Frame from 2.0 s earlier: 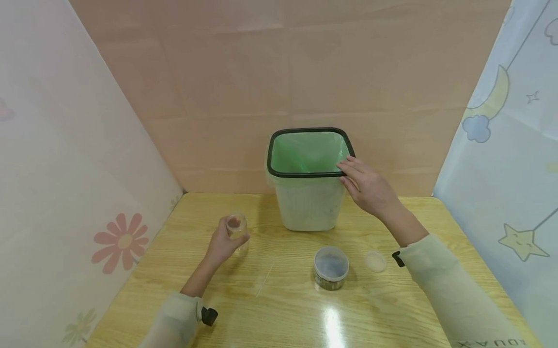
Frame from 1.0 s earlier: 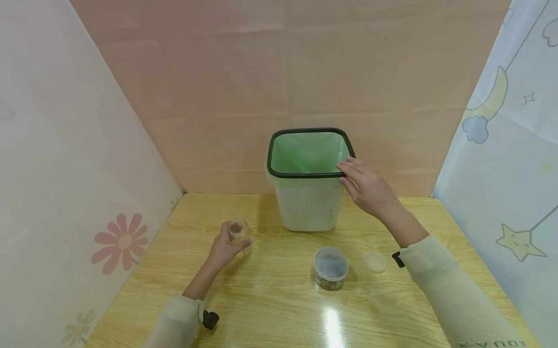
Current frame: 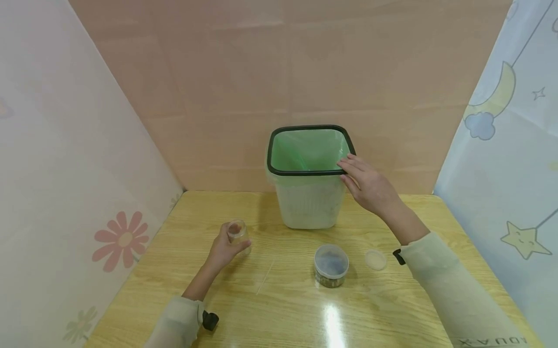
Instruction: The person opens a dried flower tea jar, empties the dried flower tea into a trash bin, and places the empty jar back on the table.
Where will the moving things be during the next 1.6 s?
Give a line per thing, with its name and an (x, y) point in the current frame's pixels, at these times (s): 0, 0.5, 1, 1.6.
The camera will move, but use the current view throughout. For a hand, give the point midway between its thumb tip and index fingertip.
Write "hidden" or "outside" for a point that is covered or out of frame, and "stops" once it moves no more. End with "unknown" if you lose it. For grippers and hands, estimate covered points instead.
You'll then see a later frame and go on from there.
left hand: (246, 236) (245, 237) (241, 235) (236, 225)

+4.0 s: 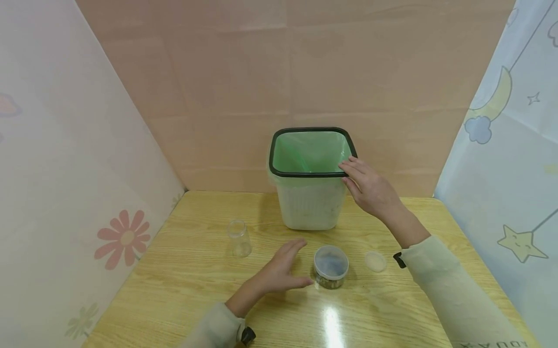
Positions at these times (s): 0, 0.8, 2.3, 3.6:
clear jar of dried flower tea: (330, 272) (330, 272) (331, 270) (318, 261)
left hand: (315, 263) (324, 271) (338, 270) (326, 263)

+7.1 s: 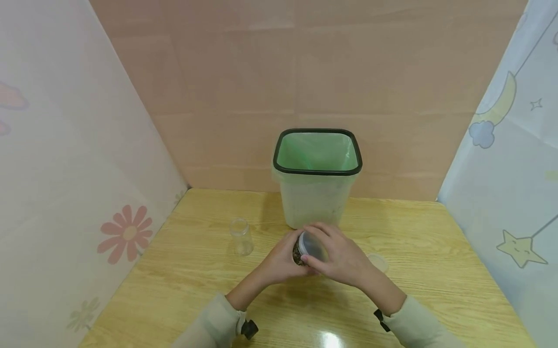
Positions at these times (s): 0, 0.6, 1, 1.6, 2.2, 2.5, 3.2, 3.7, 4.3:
clear jar of dried flower tea: (304, 250) (303, 253) (303, 253) (301, 257) (301, 260) (301, 262) (303, 253) (301, 255) (300, 257)
wide translucent jar lid: (314, 247) (313, 250) (313, 251) (312, 256) (311, 259) (312, 261) (313, 250) (312, 253) (311, 256)
left hand: (320, 252) (320, 254) (320, 256) (319, 262) (319, 267) (320, 268) (320, 256) (319, 259) (318, 263)
right hand: (306, 245) (305, 251) (306, 252) (304, 260) (304, 265) (304, 266) (307, 248) (304, 253) (304, 261)

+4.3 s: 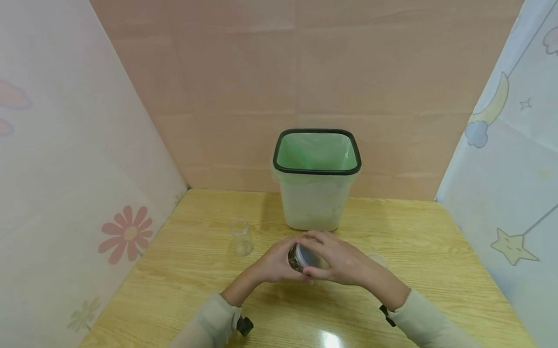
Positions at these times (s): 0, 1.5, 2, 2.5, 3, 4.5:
right hand: (304, 260) (304, 259) (304, 264) (308, 248) stops

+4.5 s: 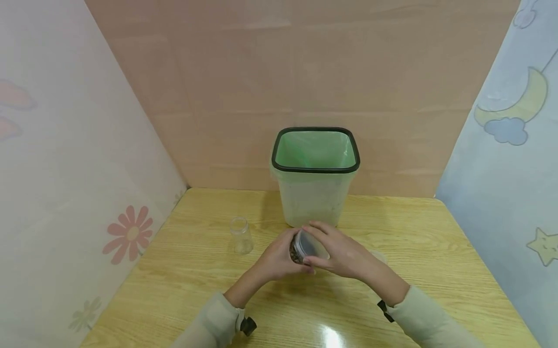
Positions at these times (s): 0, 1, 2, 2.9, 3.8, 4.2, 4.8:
right hand: (309, 246) (306, 256) (308, 248) (306, 259) (309, 246) (308, 248) (307, 254)

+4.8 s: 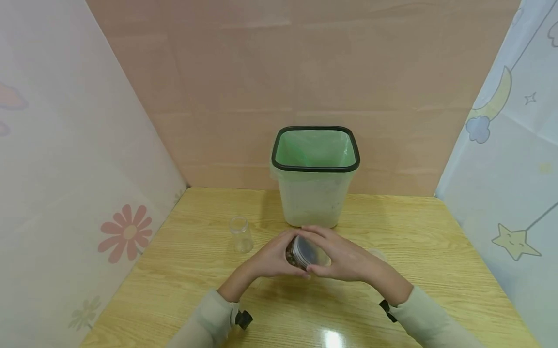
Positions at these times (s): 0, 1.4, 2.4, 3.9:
clear jar of dried flower tea: (298, 252) (297, 253) (297, 252) (287, 247)
wide translucent jar lid: (312, 251) (314, 251) (324, 251) (365, 239)
left hand: (315, 257) (313, 257) (309, 256) (294, 251)
right hand: (306, 253) (310, 254) (318, 252) (362, 239)

